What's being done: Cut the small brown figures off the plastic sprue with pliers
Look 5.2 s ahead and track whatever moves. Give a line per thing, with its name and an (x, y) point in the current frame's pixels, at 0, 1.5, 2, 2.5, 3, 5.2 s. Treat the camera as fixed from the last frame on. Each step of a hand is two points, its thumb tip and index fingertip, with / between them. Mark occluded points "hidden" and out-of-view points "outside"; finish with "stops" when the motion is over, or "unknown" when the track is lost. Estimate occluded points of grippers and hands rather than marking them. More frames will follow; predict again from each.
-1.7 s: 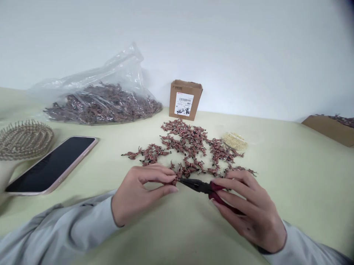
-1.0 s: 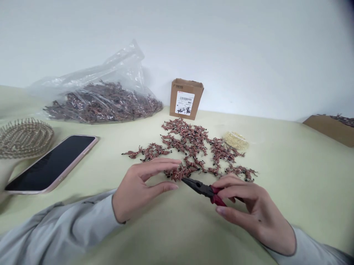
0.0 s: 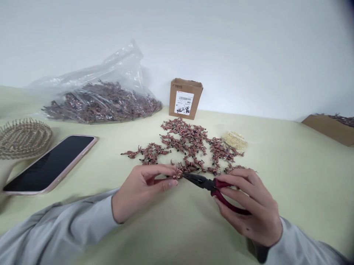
red-handled needle-nose pliers: (212, 185) (208, 193) (208, 191) (210, 189) (207, 190) (190, 225)
left hand: (177, 183)/(181, 178) (176, 183)/(177, 181) (180, 186)/(180, 183) (177, 178)/(181, 174) (180, 195)/(177, 174) (177, 170)/(182, 166)
right hand: (221, 199)/(219, 195) (215, 210)/(212, 206) (217, 204)/(214, 199) (219, 202)/(214, 198) (216, 208)/(209, 201) outside

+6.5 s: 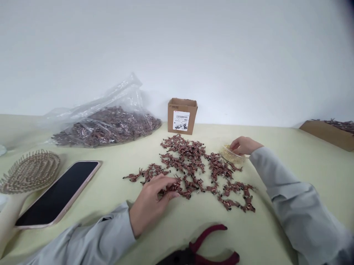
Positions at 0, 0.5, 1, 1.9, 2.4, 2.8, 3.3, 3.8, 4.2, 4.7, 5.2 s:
red-handled needle-nose pliers: (191, 254) (191, 254) (191, 254) (191, 254) (191, 254) (191, 254) (191, 254) (191, 254) (194, 259) (202, 229) (219, 194)
small brown figure: (170, 189) (176, 188) (187, 201) (186, 194) (185, 194) (186, 194) (186, 196) (187, 194) (179, 193) (178, 191) (185, 194)
left hand: (177, 191)/(177, 186) (180, 193)/(179, 194) (192, 209)/(192, 212) (190, 199)/(192, 197) (190, 200)/(191, 196) (190, 202)/(192, 201) (189, 204)/(192, 208) (188, 195)/(190, 198) (180, 185)/(183, 196) (180, 185)/(181, 195) (186, 195)/(187, 203)
right hand: (234, 151)/(232, 150) (233, 146)/(234, 148) (241, 142)/(240, 143) (195, 193)/(193, 195) (196, 195)/(195, 201) (197, 196)/(195, 202) (196, 196)/(196, 203) (199, 210)/(200, 206) outside/(202, 238) (213, 237)/(210, 231) (227, 204)/(226, 201)

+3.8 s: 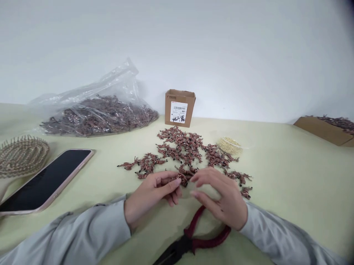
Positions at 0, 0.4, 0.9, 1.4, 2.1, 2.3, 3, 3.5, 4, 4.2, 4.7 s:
red-handled needle-nose pliers: (188, 241) (188, 243) (198, 214) (215, 180) (211, 187) (211, 187) (210, 187) (211, 184) (210, 185) (208, 185) (205, 200)
small brown figure: (183, 180) (174, 179) (174, 178) (180, 181) (181, 184) (182, 184) (181, 184) (180, 182) (181, 183) (180, 182) (175, 181)
left hand: (184, 181)/(185, 185) (176, 172)/(179, 183) (175, 171)/(176, 181) (181, 181)/(182, 189) (182, 184)/(181, 193) (182, 184)/(180, 193) (183, 184)/(180, 195) (180, 178)/(184, 188) (183, 182)/(185, 185) (181, 180)/(184, 185) (177, 174)/(182, 184)
right hand: (194, 195)/(196, 191) outside/(197, 224) (208, 222)/(206, 216) (223, 190)/(222, 187) (222, 200)/(216, 193) (222, 200)/(216, 193) (221, 199)/(215, 192) (221, 196)/(216, 190) (219, 198)/(215, 192) (217, 199)/(213, 191) (218, 211)/(212, 205)

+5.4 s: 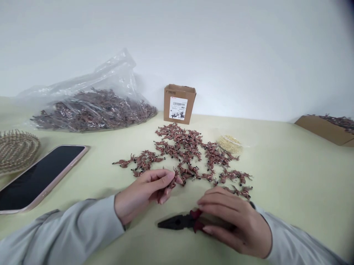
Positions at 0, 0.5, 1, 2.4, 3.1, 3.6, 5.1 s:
small brown figure: (175, 180) (189, 212) (180, 192) (172, 193) (168, 189) (176, 182) (176, 183)
left hand: (175, 174)/(181, 185) (192, 207)/(190, 227) (184, 188)/(186, 199) (176, 186)/(175, 186) (178, 191)/(176, 193) (180, 189)/(181, 180) (181, 186)/(177, 186)
right hand: (210, 231)/(199, 211) (206, 219)/(193, 207) (196, 206)/(183, 197) (222, 140)/(224, 141) (229, 131)/(231, 134) (188, 169)/(185, 171) (183, 177)/(182, 175)

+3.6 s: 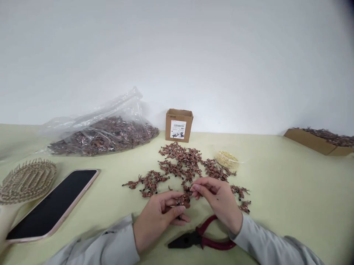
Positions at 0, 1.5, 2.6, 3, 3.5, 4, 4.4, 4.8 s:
red-handled needle-nose pliers: (198, 237) (198, 237) (198, 237) (198, 237) (198, 237) (198, 237) (201, 238) (208, 221)
small brown figure: (184, 200) (184, 200) (183, 202) (183, 202) (183, 203) (178, 198) (176, 193) (176, 192)
left hand: (188, 207)/(188, 198) (189, 203)/(185, 204) (186, 209)/(182, 210) (180, 207)/(183, 203) (179, 208)/(184, 205) (178, 204)/(180, 201) (179, 198)/(176, 196) (180, 198)/(176, 196)
right hand: (194, 187)/(191, 189) (189, 195)/(188, 193) (187, 199)/(193, 196) (189, 199)/(195, 196) (187, 202)/(196, 197) (196, 215)/(199, 209) (208, 257)/(211, 235) (214, 229)/(210, 230)

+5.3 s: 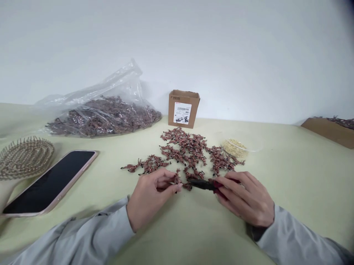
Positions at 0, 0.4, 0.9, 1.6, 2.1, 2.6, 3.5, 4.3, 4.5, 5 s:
red-handled needle-nose pliers: (215, 185) (213, 182) (211, 181) (211, 180) (210, 179) (211, 179) (211, 184) (213, 195) (213, 188) (214, 181)
left hand: (181, 186)/(178, 183) (182, 187)/(180, 183) (184, 187)/(181, 184) (184, 187)/(182, 184) (184, 188)/(182, 184) (184, 188)/(182, 183) (179, 189)/(180, 188) (173, 189)/(182, 189) (178, 187)/(182, 183) (184, 187)/(183, 180)
right hand: (221, 193)/(218, 190) (221, 188)/(218, 189) (220, 187)/(214, 186) (219, 186)/(214, 183) (219, 184)/(216, 183) (219, 184)/(215, 181) (219, 194)/(215, 189) (220, 207)/(218, 204) (219, 199)/(218, 196) (221, 189)/(219, 187)

